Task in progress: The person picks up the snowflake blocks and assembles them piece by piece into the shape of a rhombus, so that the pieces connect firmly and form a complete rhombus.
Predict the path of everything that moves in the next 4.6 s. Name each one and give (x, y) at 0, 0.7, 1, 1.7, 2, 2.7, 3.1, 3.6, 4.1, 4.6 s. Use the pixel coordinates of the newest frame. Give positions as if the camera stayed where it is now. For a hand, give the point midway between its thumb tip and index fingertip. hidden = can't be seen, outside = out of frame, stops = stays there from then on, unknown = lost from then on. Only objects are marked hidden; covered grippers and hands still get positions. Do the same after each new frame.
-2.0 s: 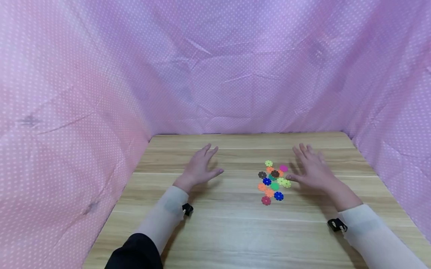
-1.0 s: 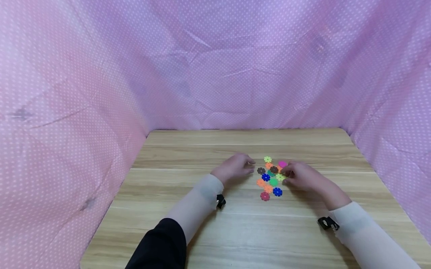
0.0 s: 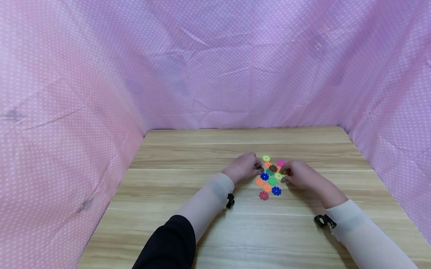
dark brown snowflake block: (259, 168) (254, 165) (252, 163) (252, 163) (252, 163) (251, 163) (249, 162) stops
yellow snowflake block: (284, 179) (268, 165) (263, 162) (258, 162) (258, 162) (256, 163) (256, 162) stops
left hand: (262, 172) (253, 166) (251, 165) (251, 165) (251, 165) (251, 166) (249, 164) stops
right hand: (281, 178) (271, 165) (265, 163) (260, 163) (260, 163) (259, 164) (259, 164) (268, 165) (271, 170) (273, 168)

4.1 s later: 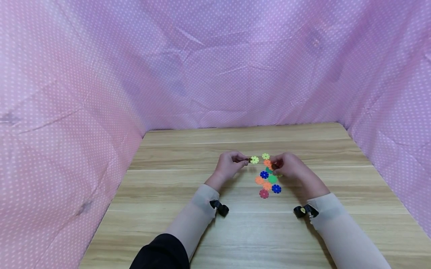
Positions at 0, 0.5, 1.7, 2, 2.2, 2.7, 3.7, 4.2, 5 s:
brown snowflake block: (275, 166) (275, 164) (269, 162) (267, 162) (265, 163) (260, 161) (258, 161) (260, 163) (261, 163)
right hand: (272, 169) (273, 167) (272, 163) (269, 163) (267, 163) (261, 163) (258, 163) (260, 164) (267, 166)

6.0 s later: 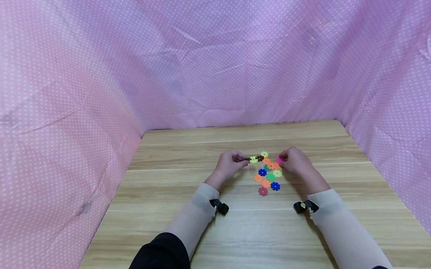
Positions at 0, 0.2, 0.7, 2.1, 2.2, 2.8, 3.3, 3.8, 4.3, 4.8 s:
dark brown snowflake block: (246, 158) (246, 159) (247, 159) (246, 158) (246, 158) (246, 159) (246, 160) (247, 166) (242, 177) (241, 181)
yellow snowflake block: (253, 159) (253, 159) (253, 159) (252, 159) (252, 159) (253, 160) (252, 161) (252, 163) (248, 173) (246, 176)
brown snowflake block: (260, 158) (260, 158) (260, 158) (259, 157) (259, 158) (259, 159) (258, 160) (258, 161) (252, 168) (251, 171)
pink snowflake block: (279, 161) (279, 161) (279, 162) (266, 157) (266, 157) (265, 159) (264, 159) (264, 159) (256, 165) (256, 168)
right hand: (279, 161) (280, 162) (280, 163) (269, 156) (269, 156) (267, 158) (266, 159) (265, 158) (258, 164) (256, 165)

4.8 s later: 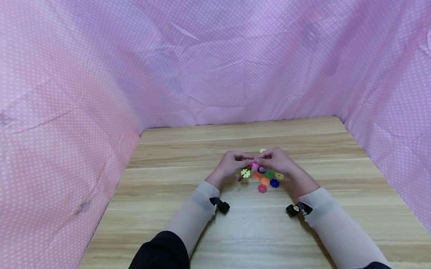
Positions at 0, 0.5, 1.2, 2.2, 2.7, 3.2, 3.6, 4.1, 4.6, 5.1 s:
orange snowflake block: (279, 168) (279, 168) (279, 166) (279, 163) (269, 156) (261, 157) (257, 158) (255, 158) stops
right hand: (255, 162) (266, 158) (276, 166) (280, 165) (270, 157) (262, 158) (259, 159) (257, 160) (256, 161) (257, 157)

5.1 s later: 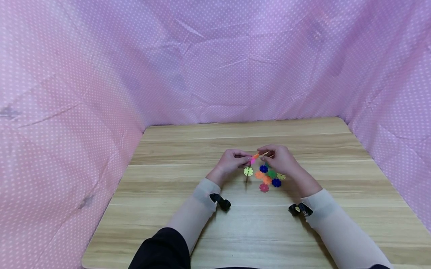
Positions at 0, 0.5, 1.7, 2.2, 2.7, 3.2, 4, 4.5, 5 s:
dark brown snowflake block: (247, 179) (246, 178) (247, 179) (246, 179) (247, 181) (248, 183) (248, 182) (251, 188) (253, 192)
yellow snowflake block: (249, 172) (248, 171) (248, 171) (248, 172) (249, 173) (250, 176) (249, 175) (250, 181) (251, 184)
brown snowflake block: (251, 166) (249, 165) (250, 165) (250, 165) (251, 167) (252, 169) (251, 169) (250, 174) (249, 177)
pink snowflake block: (253, 161) (252, 160) (253, 160) (253, 161) (253, 162) (255, 165) (254, 165) (250, 168) (248, 171)
orange snowflake block: (256, 156) (255, 156) (256, 156) (256, 157) (257, 158) (257, 160) (256, 160) (254, 163) (252, 166)
orange snowflake block: hidden (272, 161) (269, 157) (266, 153) (263, 155) (262, 157) (262, 158) (258, 160) (256, 163)
right hand: (260, 156) (269, 165) (271, 158) (268, 153) (265, 155) (264, 157) (263, 157) stops

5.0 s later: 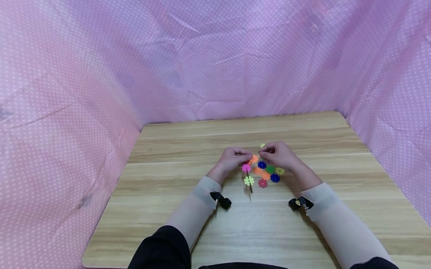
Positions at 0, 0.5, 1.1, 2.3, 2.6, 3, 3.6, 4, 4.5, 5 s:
dark green snowflake block: hidden (266, 158) (270, 161) (260, 155) (259, 156) (258, 157) (257, 157) (257, 154) stops
right hand: (259, 155) (266, 160) (268, 163) (261, 154) (260, 156) (258, 157) (257, 157) (260, 159) (261, 167) (262, 162)

